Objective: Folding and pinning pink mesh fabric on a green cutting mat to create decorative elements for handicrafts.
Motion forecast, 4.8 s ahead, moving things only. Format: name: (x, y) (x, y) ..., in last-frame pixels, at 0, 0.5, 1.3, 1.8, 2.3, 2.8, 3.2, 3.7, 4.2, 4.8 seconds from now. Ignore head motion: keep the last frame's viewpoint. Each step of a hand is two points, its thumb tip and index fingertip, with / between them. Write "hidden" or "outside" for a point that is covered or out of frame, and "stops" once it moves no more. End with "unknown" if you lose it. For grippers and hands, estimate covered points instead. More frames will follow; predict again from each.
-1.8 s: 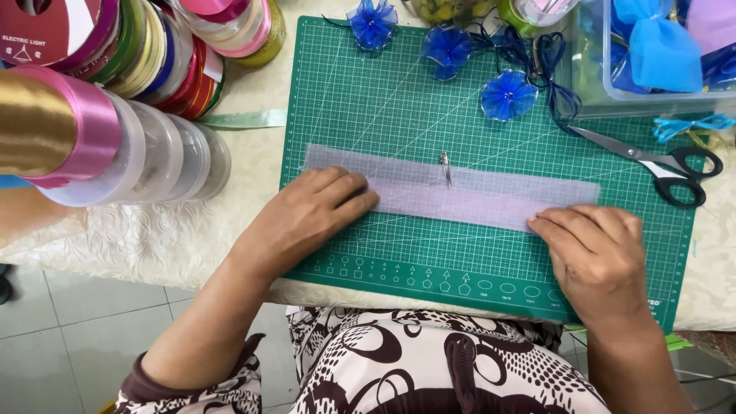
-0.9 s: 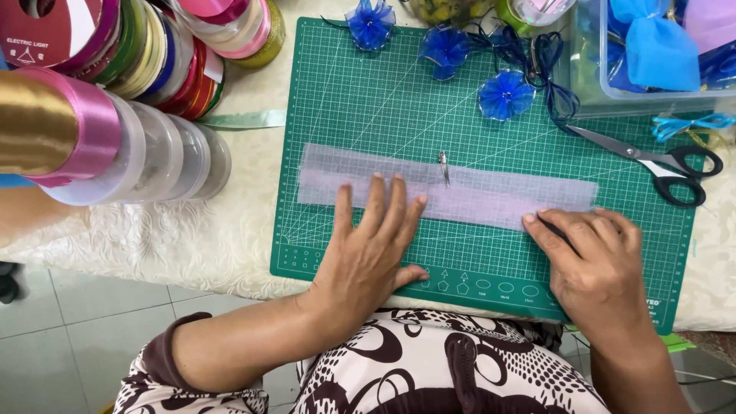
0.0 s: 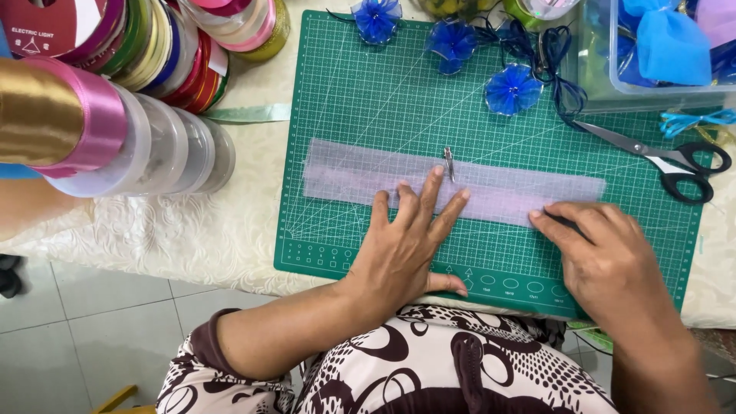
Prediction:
small metal clip: (539, 54) (539, 54) (539, 54) (538, 69) (537, 85) (535, 104) (497, 249) (466, 250) (483, 247) (481, 242)
left hand: (469, 294)/(467, 191) (469, 296)/(467, 193) (471, 295)/(468, 193) (470, 294)/(468, 193) (468, 294)/(467, 192) (470, 295)/(469, 192) (471, 294)/(472, 192) (471, 294)/(468, 193) (474, 294)/(442, 203) (470, 294)/(439, 204)
right hand: (569, 232)/(535, 216) (466, 163)/(460, 147) (444, 154)/(443, 157) (464, 131)/(458, 123) (554, 73)/(544, 78) (565, 122)/(534, 135) (501, 280)/(491, 271) (479, 273)/(476, 260) (484, 271)/(481, 264) (475, 275)/(480, 258)

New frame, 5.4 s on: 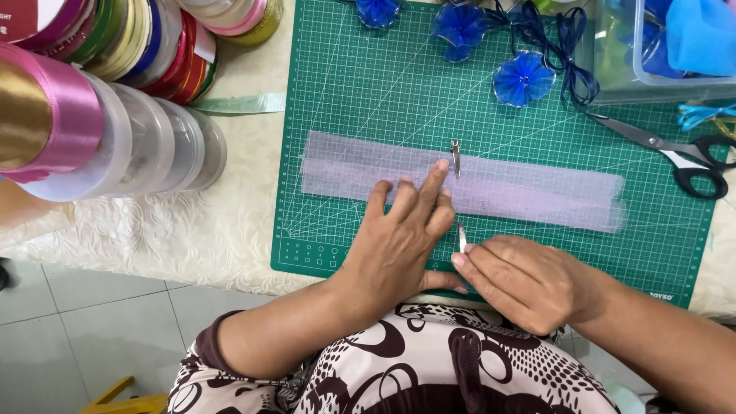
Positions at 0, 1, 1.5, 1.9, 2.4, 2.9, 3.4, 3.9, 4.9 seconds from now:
pink mesh fabric strip: (459, 183) (459, 183) (459, 183) (459, 183) (459, 183) (454, 182) (454, 182) (454, 180) (439, 184)
small metal clip: (462, 239) (452, 229) (455, 216) (456, 210) (452, 217) stops
left hand: (465, 292)/(440, 199) (466, 295)/(440, 197) (467, 297)/(439, 198) (468, 296)/(440, 196) (472, 288)/(446, 200) (559, 262)/(556, 170) (559, 270)/(555, 168) (556, 275)/(554, 169) (475, 277)/(458, 173)
right hand: (457, 266)/(461, 257) (446, 255)/(455, 250) (451, 244)/(451, 239) (455, 230)/(453, 228) (602, 194)/(615, 170) (619, 182)/(618, 160) (591, 178)/(602, 184) (564, 176)/(581, 159) (471, 171)/(478, 149)

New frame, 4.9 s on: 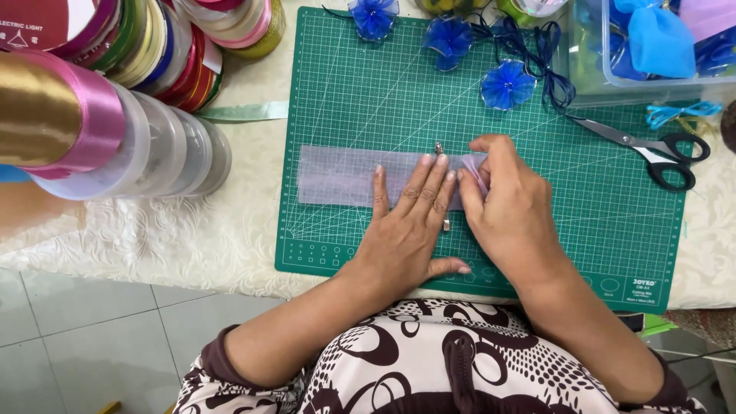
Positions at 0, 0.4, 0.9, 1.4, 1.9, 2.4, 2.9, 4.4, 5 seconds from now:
pink mesh fabric strip: (437, 183) (432, 182) (413, 179) (408, 178) (411, 181) (409, 178) (405, 177) stops
left hand: (475, 270)/(455, 173) (476, 269)/(450, 172) (472, 256)/(442, 197) (472, 263)/(455, 198) (470, 261)/(455, 201) (469, 259)/(452, 203) (464, 251)/(446, 210) (449, 233)/(437, 196) (459, 237)/(446, 174)
right hand: (467, 169)/(472, 148) (452, 168)/(456, 143) (478, 166)/(467, 145) (518, 176)/(505, 154) (532, 172)/(528, 146) (462, 189)/(454, 172) (465, 178)/(471, 147) (450, 173)/(446, 151) (449, 173)/(442, 154)

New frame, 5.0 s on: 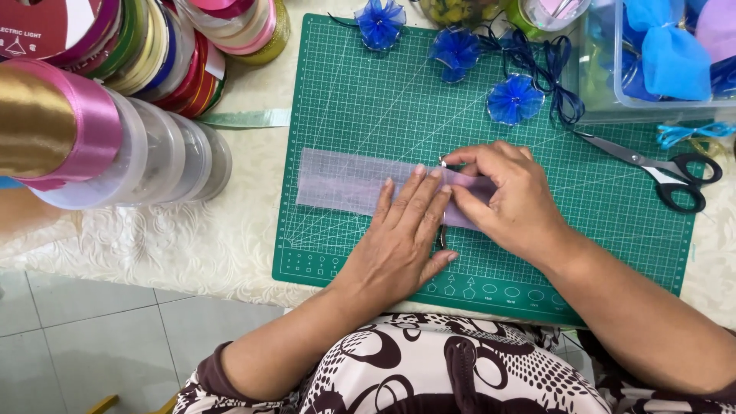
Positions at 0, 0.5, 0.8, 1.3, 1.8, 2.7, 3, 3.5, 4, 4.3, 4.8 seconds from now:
left hand: (460, 252)/(449, 189) (464, 255)/(443, 196) (467, 260)/(442, 202) (466, 261)/(442, 193) (418, 215)/(429, 209) (410, 211)/(425, 181) (406, 208)/(408, 172) (288, 223)/(265, 191) (349, 256)/(369, 214) (384, 230)/(390, 185) (323, 181)/(251, 132)
right hand: (452, 187)/(446, 168) (454, 174)/(449, 163) (449, 175)/(445, 166) (439, 213)/(437, 198) (440, 215)/(444, 208) (433, 224)/(424, 210) (431, 224)/(423, 211) (429, 227)/(430, 215) (430, 230)/(426, 211) stops

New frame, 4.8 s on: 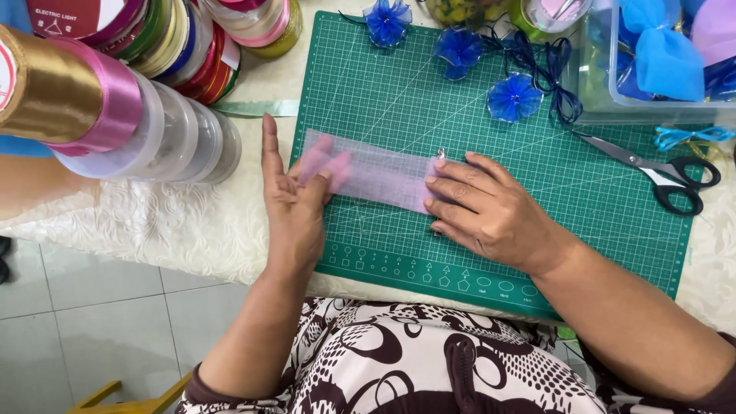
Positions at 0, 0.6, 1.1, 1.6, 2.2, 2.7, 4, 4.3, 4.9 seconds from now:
pink mesh fabric strip: (405, 181) (406, 179) (406, 181) (405, 181) (405, 180) (425, 183) (445, 191) (441, 190) (435, 187)
left hand: (330, 171)/(264, 122) (394, 190)/(345, 143) (345, 163)/(324, 134) (331, 167)/(324, 135) (345, 168)/(327, 137) (370, 189)/(380, 141) (432, 212)/(441, 164) (433, 214)/(441, 165) (406, 197)/(403, 149)
right hand: (430, 223)/(427, 205) (429, 225)/(429, 206) (431, 224)/(429, 206) (431, 224)/(428, 205) (431, 224)/(428, 205) (431, 225)/(430, 206) (507, 150)/(501, 146) (452, 200)/(453, 196) (442, 206)/(443, 208)

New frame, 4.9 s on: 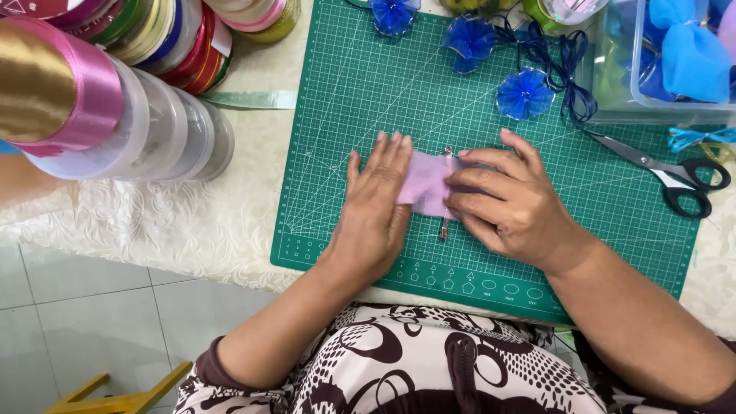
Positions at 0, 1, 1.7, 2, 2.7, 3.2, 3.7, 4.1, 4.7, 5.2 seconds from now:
pink mesh fabric strip: (440, 185) (413, 176) (425, 180) (426, 180) (421, 179) (420, 180) (417, 181) (417, 183) (423, 188) (432, 189)
left hand: (410, 196)/(407, 144) (428, 212)/(444, 192) (439, 207)/(436, 193) (442, 207)/(439, 196) (442, 207)/(440, 193) (436, 207)/(427, 201) (440, 218)/(432, 202) (429, 190)/(443, 178) (434, 170)/(449, 136) (439, 170)/(468, 117)
right hand: (447, 205)/(448, 207) (451, 209)/(452, 203) (468, 174)/(468, 144) (466, 172)/(464, 147) (449, 220)/(457, 210) (451, 226)/(456, 226) (446, 231)/(450, 232) (475, 190)/(481, 162) (456, 170)/(455, 160) (450, 168)/(450, 157)

